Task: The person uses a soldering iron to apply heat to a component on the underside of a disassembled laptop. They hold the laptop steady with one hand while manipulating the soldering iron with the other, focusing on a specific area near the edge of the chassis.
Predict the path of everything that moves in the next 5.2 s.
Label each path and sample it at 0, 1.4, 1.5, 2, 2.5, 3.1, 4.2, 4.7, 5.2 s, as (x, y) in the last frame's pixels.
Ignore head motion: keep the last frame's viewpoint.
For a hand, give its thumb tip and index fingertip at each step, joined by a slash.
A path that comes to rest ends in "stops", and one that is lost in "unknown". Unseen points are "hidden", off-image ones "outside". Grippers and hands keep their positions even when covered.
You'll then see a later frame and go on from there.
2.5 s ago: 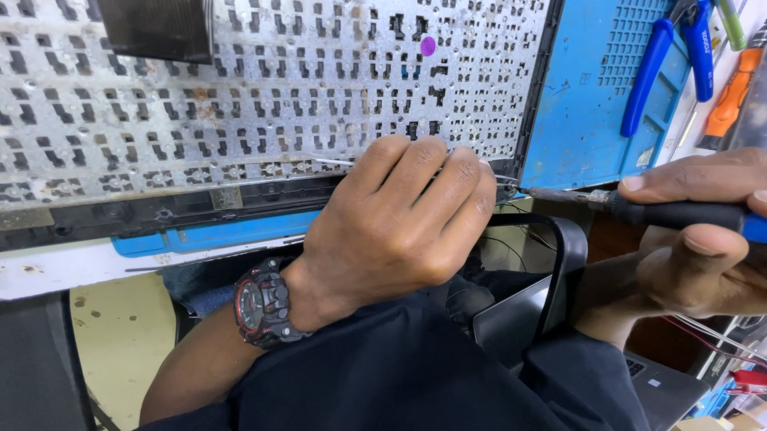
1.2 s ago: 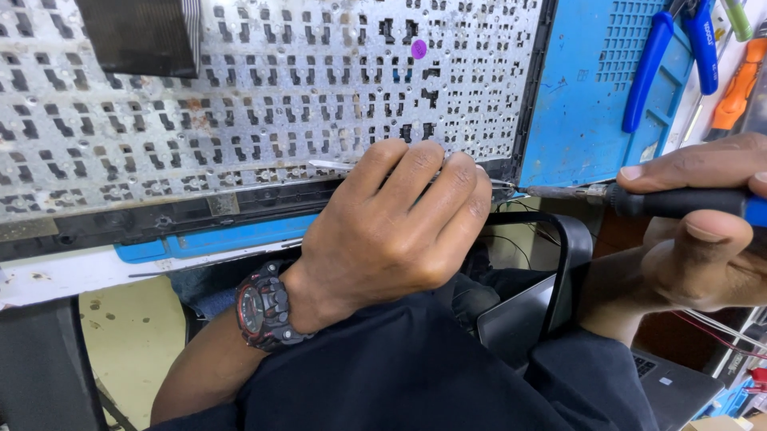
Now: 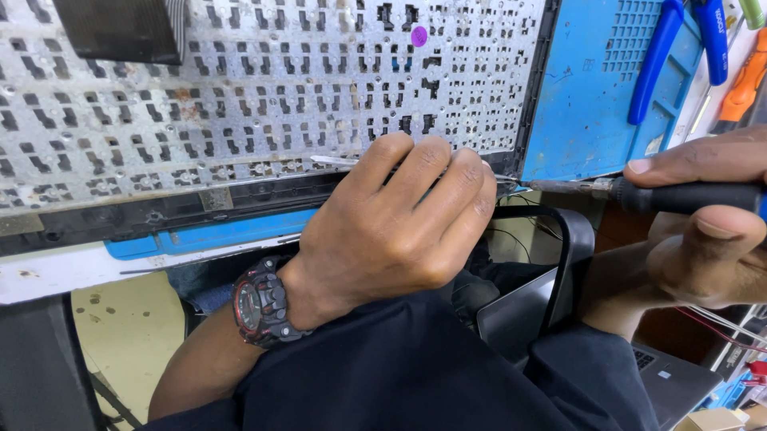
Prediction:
soldering iron with black and blue handle: (647, 195) (649, 180) stops
left hand: (491, 161)/(470, 179) (491, 159)/(459, 179) (489, 158)/(461, 175) (489, 159)/(457, 182) (491, 157)/(459, 177) (492, 156)/(456, 186) (483, 154)/(455, 187) (485, 155)/(453, 192) (487, 155)/(457, 183)
right hand: (730, 222)/(647, 170) (745, 188)/(656, 156) (742, 193)/(656, 154) (743, 190)/(662, 160) (747, 191)/(655, 156) stops

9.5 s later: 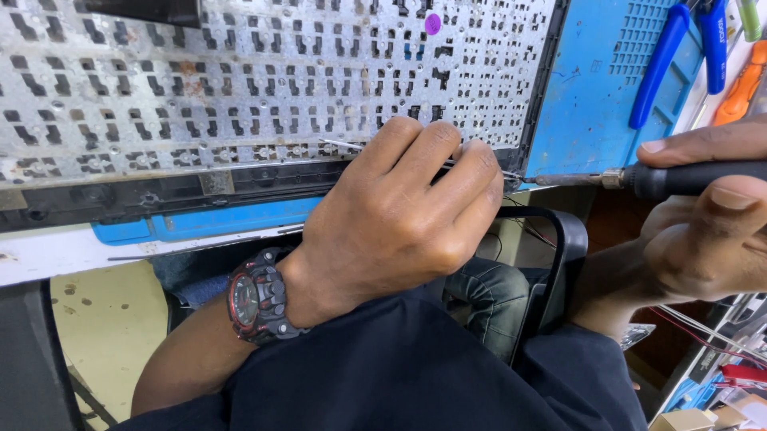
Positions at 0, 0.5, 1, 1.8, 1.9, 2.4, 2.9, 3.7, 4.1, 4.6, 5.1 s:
left hand: (497, 149)/(463, 183) (497, 149)/(462, 186) (498, 150)/(460, 189) (502, 151)/(469, 179) (499, 151)/(469, 179) (499, 151)/(475, 170) (501, 148)/(471, 172) (503, 152)/(474, 170) (499, 147)/(465, 185) stops

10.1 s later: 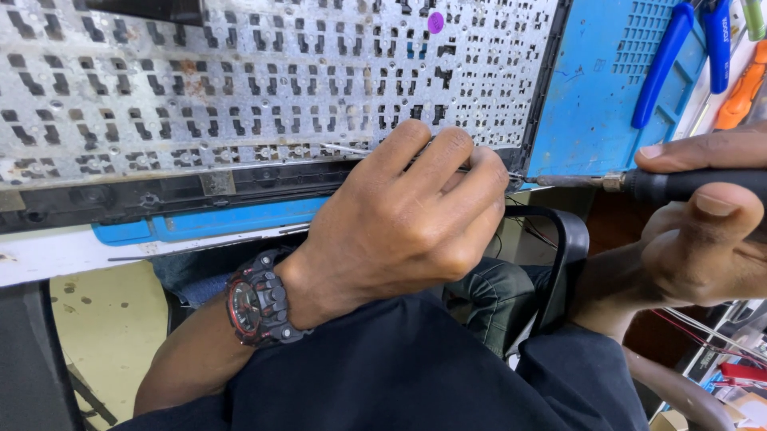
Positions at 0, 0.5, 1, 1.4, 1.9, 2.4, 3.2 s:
thin metal tweezers: (423, 160) (423, 160) (412, 159) (395, 152) stops
left hand: (498, 163)/(465, 190) (499, 163)/(468, 184) (500, 150)/(466, 174) (480, 135)/(453, 158) (482, 140)/(454, 153) (488, 140)/(461, 149) (489, 144)/(463, 146)
right hand: (740, 192)/(651, 165) (732, 191)/(654, 164) (729, 184)/(660, 170) (728, 208)/(658, 168) (746, 196)/(660, 163) (744, 181)/(665, 154) (741, 187)/(664, 155)

